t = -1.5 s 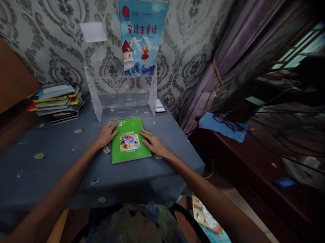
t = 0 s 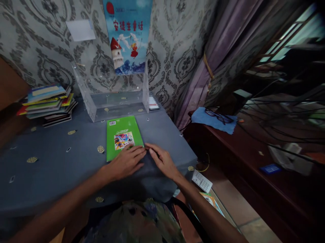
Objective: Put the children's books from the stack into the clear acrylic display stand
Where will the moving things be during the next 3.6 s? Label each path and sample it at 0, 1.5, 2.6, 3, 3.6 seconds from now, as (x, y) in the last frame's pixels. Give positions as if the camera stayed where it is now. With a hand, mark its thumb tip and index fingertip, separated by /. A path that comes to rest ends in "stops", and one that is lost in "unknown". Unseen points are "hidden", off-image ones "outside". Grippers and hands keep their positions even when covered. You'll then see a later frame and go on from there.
green Journey to the West book: (124, 138) (121, 118) (122, 148) stops
left hand: (143, 163)/(148, 153) (105, 109)/(106, 98) (109, 136)/(112, 129) (114, 135)/(118, 130) (130, 171)/(143, 170)
right hand: (150, 150)/(142, 144) (142, 120)/(141, 118) (121, 134)/(113, 129) (136, 131)/(129, 125) (134, 132)/(129, 125)

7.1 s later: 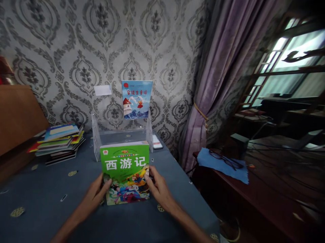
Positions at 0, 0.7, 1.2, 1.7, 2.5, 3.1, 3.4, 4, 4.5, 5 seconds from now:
green Journey to the West book: (126, 175) (126, 173) (126, 171) (120, 190) (121, 193) (120, 194) (120, 192) stops
left hand: (112, 179)/(114, 175) (103, 155)/(111, 158) unknown
right hand: (145, 174)/(141, 171) (147, 142)/(145, 150) (146, 142)/(145, 152) (147, 159)/(147, 167) (140, 177)/(137, 176) (142, 178)/(140, 175) (144, 180)/(142, 176) (147, 181)/(142, 178) (146, 183)/(142, 180) (142, 196)/(136, 192)

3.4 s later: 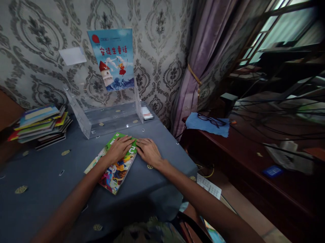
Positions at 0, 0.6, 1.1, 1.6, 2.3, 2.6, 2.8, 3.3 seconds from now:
left hand: (130, 145)/(134, 140) (133, 149)/(137, 143) (129, 160)/(136, 156) (123, 177)/(131, 171) (102, 202)/(114, 190) (88, 193)/(97, 179) (82, 189)/(89, 174) (81, 185)/(87, 172)
right hand: (135, 148)/(133, 145) (138, 148)/(134, 147) (137, 150)/(134, 148) (133, 161)/(128, 158) (117, 196)/(107, 192) (99, 198)/(93, 192) (88, 197)/(84, 187) (96, 167)/(93, 163)

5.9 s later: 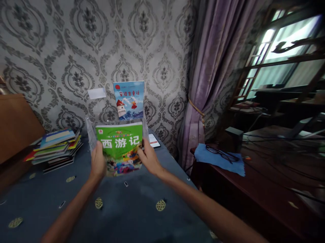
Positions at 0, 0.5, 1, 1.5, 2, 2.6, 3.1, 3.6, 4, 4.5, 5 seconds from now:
green Journey to the West book: (121, 149) (131, 103) (133, 109) (132, 113) stops
blue little carp picture book: (55, 138) (55, 138) (55, 138) (55, 138) (55, 138) (55, 138) (55, 138) (58, 137) (56, 143) (65, 191) (74, 198)
right hand: (138, 147)/(136, 140) (143, 106)/(142, 96) unknown

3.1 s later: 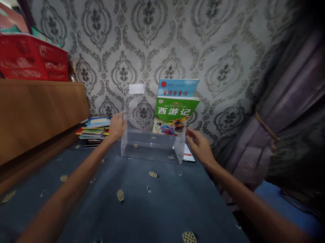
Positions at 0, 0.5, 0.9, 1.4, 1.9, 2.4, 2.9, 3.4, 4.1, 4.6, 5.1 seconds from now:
blue little carp picture book: (99, 122) (99, 121) (97, 127) (97, 170) (101, 179) (133, 202) (145, 211) stops
left hand: (126, 119)/(124, 113) (95, 128)/(99, 123) (90, 137)/(96, 133) (75, 194)/(93, 182) (90, 192)/(91, 177) (122, 219)/(123, 195) (131, 180)/(139, 172) (131, 182)/(140, 175) (156, 199)/(167, 198) outside outside
right hand: (186, 137)/(183, 129) (159, 179)/(154, 178) (159, 181)/(154, 181) (159, 183)/(153, 183) (159, 183)/(152, 183) (154, 187)/(147, 182) (136, 186)/(133, 174) (161, 191)/(158, 179) (167, 188)/(161, 174) (162, 190)/(161, 177) (161, 192)/(158, 181)

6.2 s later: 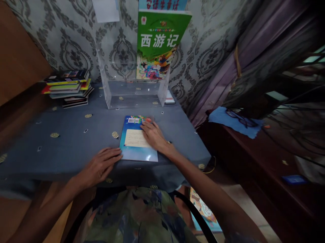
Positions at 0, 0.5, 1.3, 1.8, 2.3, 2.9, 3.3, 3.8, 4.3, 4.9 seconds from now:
blue little carp picture book: (139, 138) (138, 137) (142, 156) (153, 113) (141, 130) (141, 133) stops
left hand: (111, 163)/(124, 157) (116, 162)/(125, 157) (119, 175)/(128, 162) (132, 113)/(138, 116) unknown
right hand: (142, 132)/(137, 128) (134, 162)/(134, 145) (159, 179)/(153, 171) (167, 117)/(163, 122) (154, 124)/(155, 127) (141, 121)/(141, 115) (151, 119)/(150, 113) (152, 119)/(150, 114) (156, 147)/(151, 138) (146, 137)/(148, 126)

